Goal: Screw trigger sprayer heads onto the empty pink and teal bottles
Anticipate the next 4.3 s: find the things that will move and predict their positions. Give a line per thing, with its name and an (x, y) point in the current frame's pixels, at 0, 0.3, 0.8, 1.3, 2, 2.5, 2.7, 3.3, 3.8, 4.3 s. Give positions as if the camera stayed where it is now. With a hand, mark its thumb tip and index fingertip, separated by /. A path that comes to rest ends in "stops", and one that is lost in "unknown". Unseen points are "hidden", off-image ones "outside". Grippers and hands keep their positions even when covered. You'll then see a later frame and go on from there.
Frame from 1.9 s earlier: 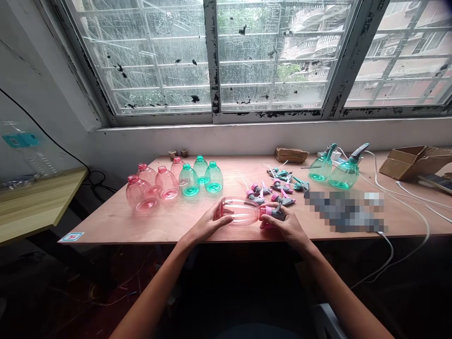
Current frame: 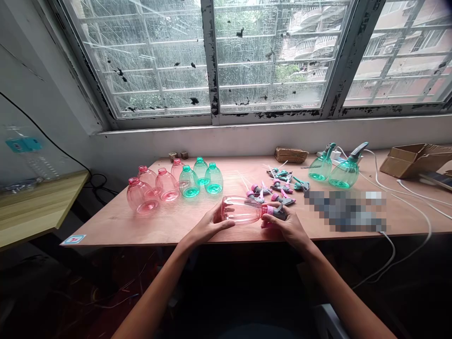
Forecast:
pink and grey trigger sprayer head: (275, 214) (276, 214) (275, 213) (275, 213) (276, 212) (277, 212) (277, 212) (272, 228) (285, 227) (279, 234)
left hand: (235, 223)/(233, 197) (235, 225)/(230, 193) (235, 222)/(233, 197) (235, 223)/(229, 194) (235, 226)/(230, 194) (235, 223)/(230, 195) (235, 225)/(229, 193) (215, 201)/(230, 197) (218, 213)/(223, 186) (236, 210)/(230, 194)
right hand: (264, 216)/(263, 207) (263, 217)/(263, 207) (264, 216)/(263, 208) (263, 217)/(263, 208) (265, 215)/(265, 208) (265, 213)/(265, 210) (266, 213)/(265, 210) (260, 231)/(262, 219) (265, 231)/(267, 223) (271, 226)/(269, 233)

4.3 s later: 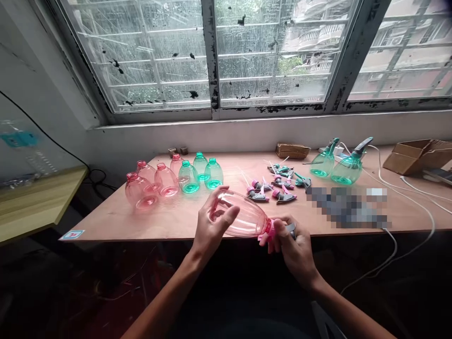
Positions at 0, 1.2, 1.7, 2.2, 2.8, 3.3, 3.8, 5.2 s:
pink translucent bottle: (242, 216) (318, 163) (327, 172) stops
pink and grey trigger sprayer head: (281, 232) (327, 140) (346, 150) stops
teal translucent bottle: (213, 175) (213, 175) (213, 175) (213, 175) (212, 174) (209, 192) (211, 196) (217, 201)
teal and grey trigger sprayer head: (302, 181) (302, 181) (302, 181) (302, 181) (302, 181) (299, 182) (288, 185) (266, 211)
left hand: (236, 206)/(230, 190) (229, 215)/(229, 200) (225, 218)/(227, 199) (224, 214)/(227, 200) (226, 171)/(217, 152) (218, 189)/(206, 165) (213, 203)/(199, 188) (196, 190)/(206, 187)
right hand: (272, 223)/(270, 230) (306, 167)/(328, 159) (317, 169)/(340, 167) (295, 176)/(317, 163) (277, 194)/(281, 184) (298, 183)/(298, 180) (289, 183)/(286, 182) (261, 208)/(253, 204)

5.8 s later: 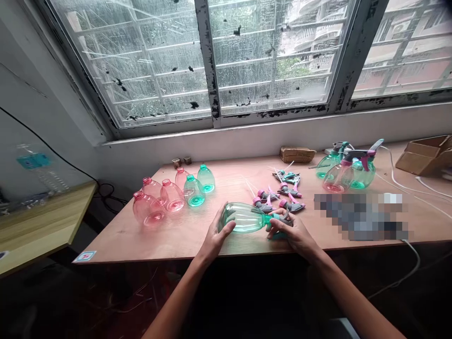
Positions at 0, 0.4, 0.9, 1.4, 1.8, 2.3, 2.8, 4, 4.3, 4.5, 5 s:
left hand: (233, 221)/(229, 202) (246, 235)/(232, 203) (245, 232)/(238, 206) (246, 236)/(238, 208) (244, 232)/(236, 205) (244, 231)/(237, 206) (243, 229)/(237, 206) (244, 234)/(229, 202) (244, 232)/(234, 204) (243, 233)/(228, 202) (242, 231)/(229, 203)

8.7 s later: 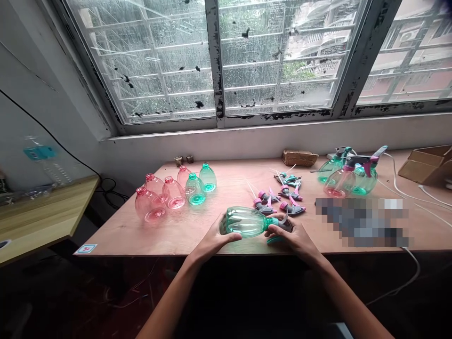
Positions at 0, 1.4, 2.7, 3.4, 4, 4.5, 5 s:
left hand: (243, 235)/(239, 211) (245, 238)/(230, 200) (244, 234)/(237, 206) (244, 243)/(231, 202) (243, 237)/(234, 204) stops

